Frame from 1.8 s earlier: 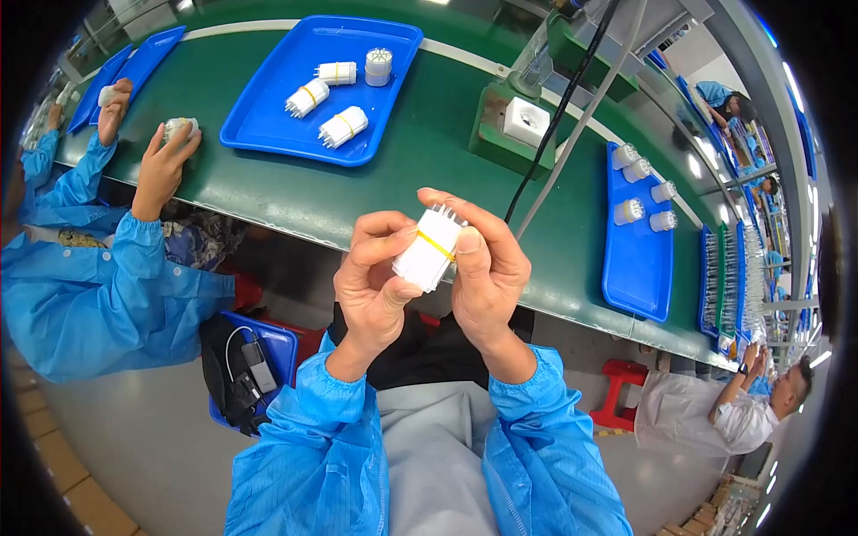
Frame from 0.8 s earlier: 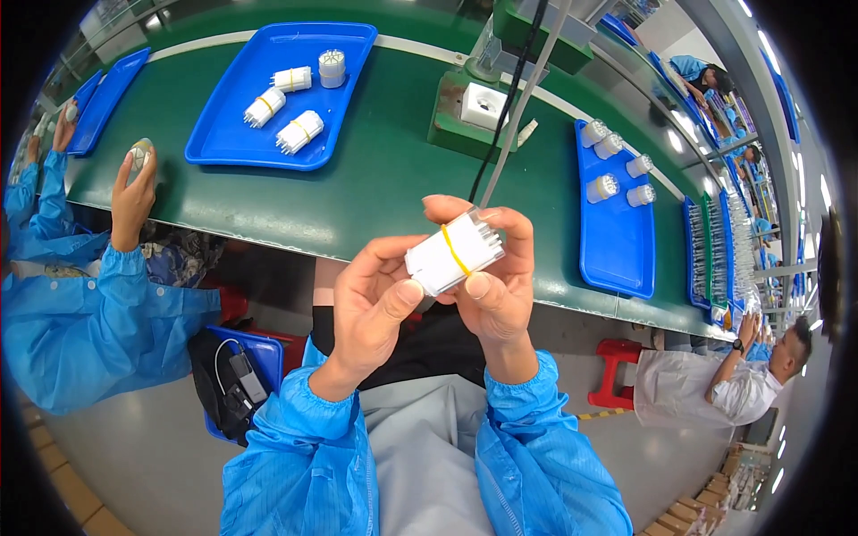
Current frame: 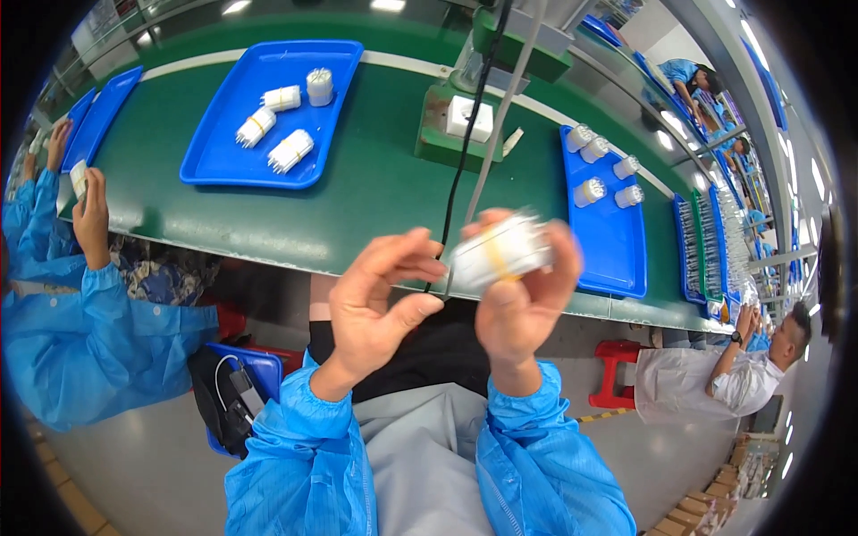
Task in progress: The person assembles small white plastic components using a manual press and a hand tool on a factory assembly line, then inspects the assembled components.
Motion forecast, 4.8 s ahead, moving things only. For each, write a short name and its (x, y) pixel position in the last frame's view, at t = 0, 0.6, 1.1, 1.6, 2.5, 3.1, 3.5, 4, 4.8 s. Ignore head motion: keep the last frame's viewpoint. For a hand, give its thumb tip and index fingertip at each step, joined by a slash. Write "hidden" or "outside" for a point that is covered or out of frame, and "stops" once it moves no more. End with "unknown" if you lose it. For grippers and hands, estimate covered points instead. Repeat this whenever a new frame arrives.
white plastic bundle with yellow band: (499, 252) (482, 100) (473, 105) stops
left hand: (440, 304)/(420, 231) (437, 124)/(439, 96) (448, 127)/(445, 103) (467, 114)/(452, 92) (471, 118)/(462, 110) (464, 118)/(462, 101) stops
right hand: (497, 298)/(558, 215) (469, 113)/(480, 87) (464, 120)/(471, 92) (476, 117)/(479, 101) (475, 123)/(478, 109) stops

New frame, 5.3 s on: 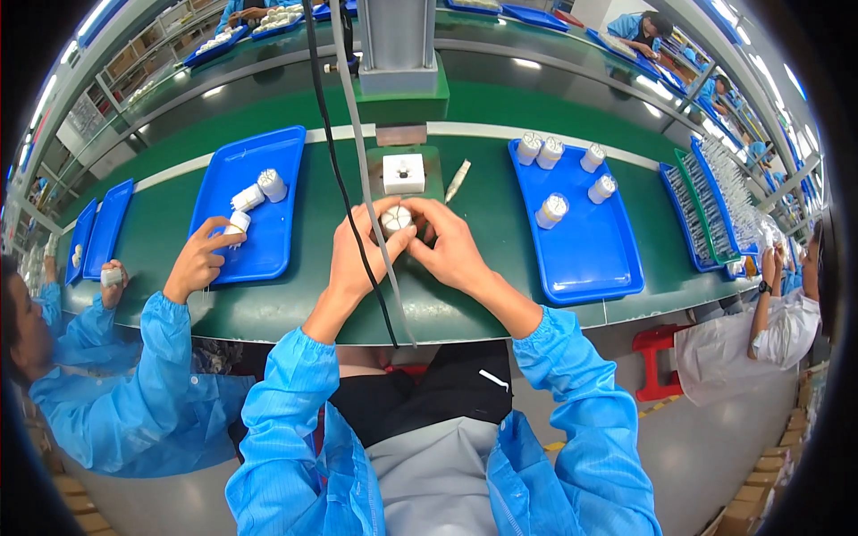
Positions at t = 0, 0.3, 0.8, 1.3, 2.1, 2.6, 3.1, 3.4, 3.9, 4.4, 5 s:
white plastic bundle with yellow band: (395, 221) (402, 237) (321, 216) (264, 211) (252, 242) stops
white plastic bundle with yellow band: (551, 210) (551, 210) (554, 213) (466, 159) (408, 156) (405, 159) (407, 162) (408, 162) (419, 164) (408, 163) (404, 161)
left hand: (410, 233)/(394, 202) (412, 249)/(403, 222) (296, 224)/(313, 202) (261, 217)/(260, 207) (314, 212)/(304, 189) (400, 169)/(393, 151) (402, 175)/(400, 162) (402, 173)/(401, 161) (412, 174)/(408, 155) (404, 173)/(404, 160) (398, 174)/(392, 158)
right hand: (409, 237)/(406, 202) (417, 254)/(413, 219) (548, 220)/(551, 188) (459, 165)/(473, 134) (400, 167)/(418, 140) (409, 175)/(418, 148) (411, 177)/(414, 156) (414, 176)/(417, 160) (427, 173)/(431, 156) (415, 173)/(420, 155) (412, 176)/(414, 156)

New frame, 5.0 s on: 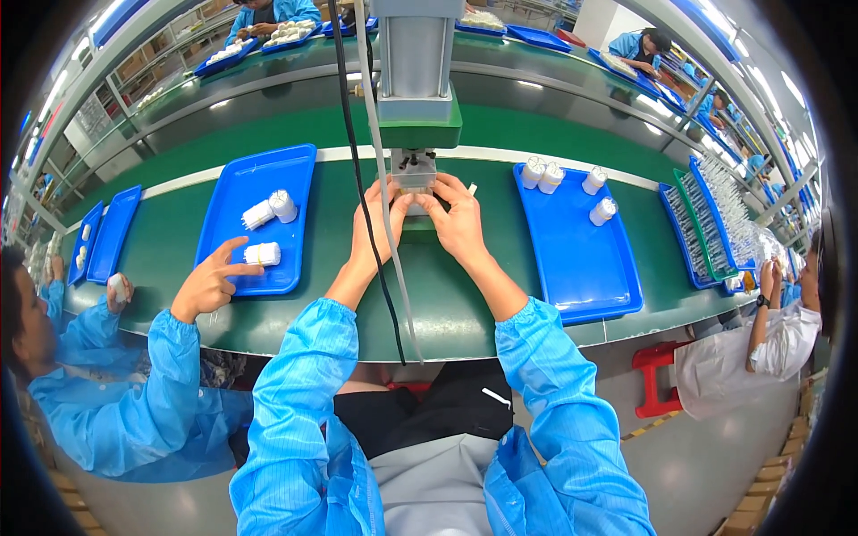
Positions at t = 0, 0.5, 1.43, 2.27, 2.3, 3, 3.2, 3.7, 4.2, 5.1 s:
white plastic bundle with yellow band: (413, 184) (408, 221) (280, 230) (288, 232) stops
white plastic bundle with yellow band: (603, 210) (603, 210) hidden (451, 225) (449, 225) (466, 211) (465, 227) (456, 264) stops
white plastic bundle with yellow band: (594, 180) (594, 180) (593, 181) (423, 179) (419, 180) (415, 182) (416, 184) (414, 184) (414, 186) (420, 190)
left hand: (407, 196)/(401, 180) (421, 233)/(405, 204) (275, 234)/(264, 220) (384, 209)/(385, 184) (391, 208)/(394, 182) (400, 216)/(398, 189) (403, 201)/(394, 174) (416, 191)/(407, 175) (417, 196)/(411, 183) (417, 198)/(413, 181)
right hand: (420, 198)/(422, 179) (415, 239)/(416, 206) (591, 186)/(614, 173) (425, 187)/(430, 160) (415, 190)/(420, 164) (417, 194)/(416, 176) (419, 204)/(417, 177) (426, 219)/(431, 181) (426, 226)/(432, 188) (430, 223)/(434, 188)

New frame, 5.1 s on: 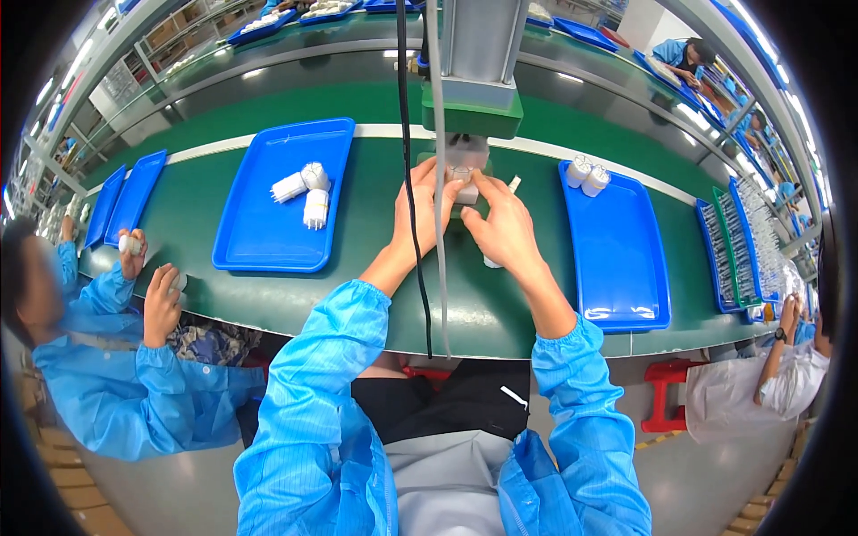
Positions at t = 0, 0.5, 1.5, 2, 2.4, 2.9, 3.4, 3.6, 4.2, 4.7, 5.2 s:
white plastic bundle with yellow band: (492, 260) (489, 259) (497, 253) (470, 167) (458, 163) stops
white plastic bundle with yellow band: (460, 174) (455, 169) (427, 242) (424, 249) (280, 216) (279, 237) (279, 237) (279, 237) hidden hidden hidden
left hand: (456, 182)/(453, 164) (456, 181)/(448, 174) (435, 255)/(425, 223) (426, 262)/(420, 230) (285, 220)/(270, 203) (431, 184)/(417, 151) (453, 177)/(452, 167) stops
right hand: (468, 211)/(474, 174) (466, 210)/(473, 173) (487, 269)/(495, 236) (457, 178)/(472, 146) (453, 175)/(455, 148) (457, 182)/(469, 156) (459, 182)/(464, 164) stops

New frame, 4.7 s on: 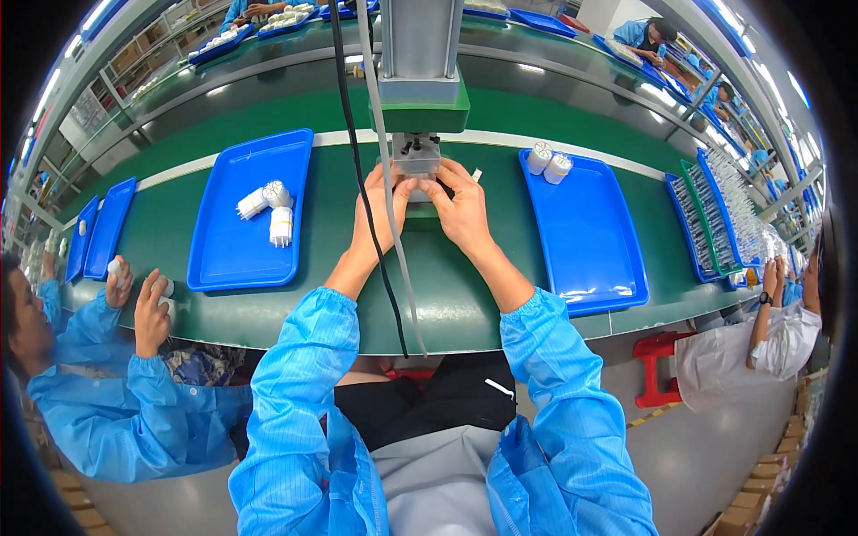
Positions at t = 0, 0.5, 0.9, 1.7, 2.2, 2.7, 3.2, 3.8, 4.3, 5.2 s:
white plastic bundle with yellow band: (417, 169) (417, 171) (418, 168) (408, 248) (317, 258) (282, 269) (281, 285) (254, 255) (245, 231) (245, 231)
white plastic bundle with yellow band: (539, 159) (539, 159) (539, 159) (539, 159) (539, 159) (539, 159) (539, 159) (539, 159) (540, 158) (424, 165)
white plastic bundle with yellow band: (558, 167) (558, 167) (558, 167) (558, 167) (558, 167) (558, 167) (558, 167) (558, 167) (522, 178) (454, 200)
left hand: (413, 179)/(413, 168) (412, 180)/(409, 172) (414, 181)/(412, 168) (420, 257)/(402, 228) (297, 279)/(300, 241) (246, 289)/(291, 261) (287, 321)/(248, 279) (248, 270)/(240, 247) (287, 261)/(282, 242) (397, 199)/(399, 171)
right hand: (422, 183)/(425, 165) (422, 181)/(424, 166) (420, 185)/(424, 164) (417, 264)/(413, 227) (460, 294)/(460, 259) (458, 294)/(455, 266) (460, 295)/(455, 268) (472, 293)/(465, 267) (537, 165)/(549, 139) (420, 175)/(422, 151)

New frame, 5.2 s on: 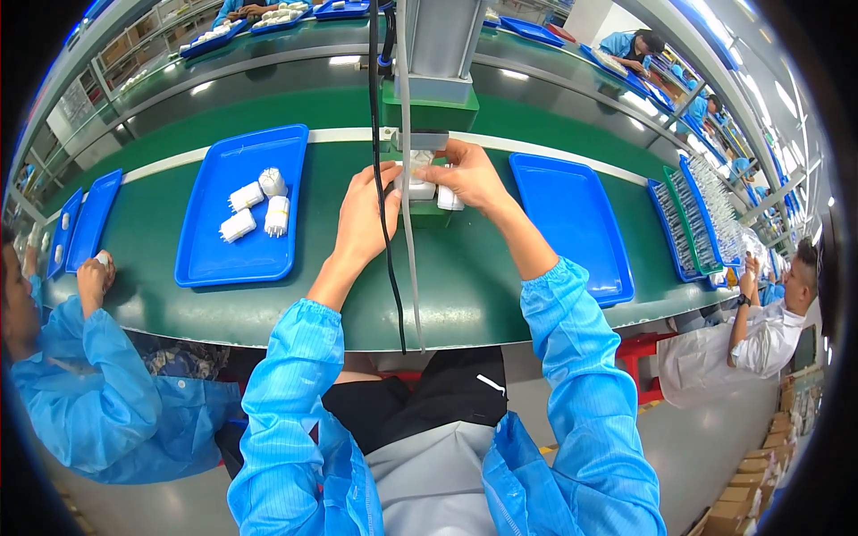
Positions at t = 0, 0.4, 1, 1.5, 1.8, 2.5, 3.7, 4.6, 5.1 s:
white plastic bundle with yellow band: (421, 163) (419, 166) (413, 170) (409, 167) (408, 168) (410, 169) (378, 225) (244, 219) (228, 238)
white plastic bundle with yellow band: (449, 198) (454, 218) (445, 244) (441, 246) (440, 245) (440, 244) (464, 255) (417, 162) (413, 165)
left hand: (394, 195)/(398, 168) (413, 182)/(400, 153) (420, 182)/(414, 168) (413, 182)/(404, 165) (413, 182)/(402, 164) (410, 182)/(400, 164) (390, 237)/(373, 202) (252, 223)/(237, 207) (243, 219)/(219, 196)
right hand: (418, 173)/(420, 150) (428, 187)/(438, 160) (426, 208)/(432, 167) (424, 207)/(429, 170) (424, 210)/(428, 174) (423, 208)/(426, 172) (450, 274)/(461, 234) (408, 170)/(414, 144) (403, 178)/(420, 152)

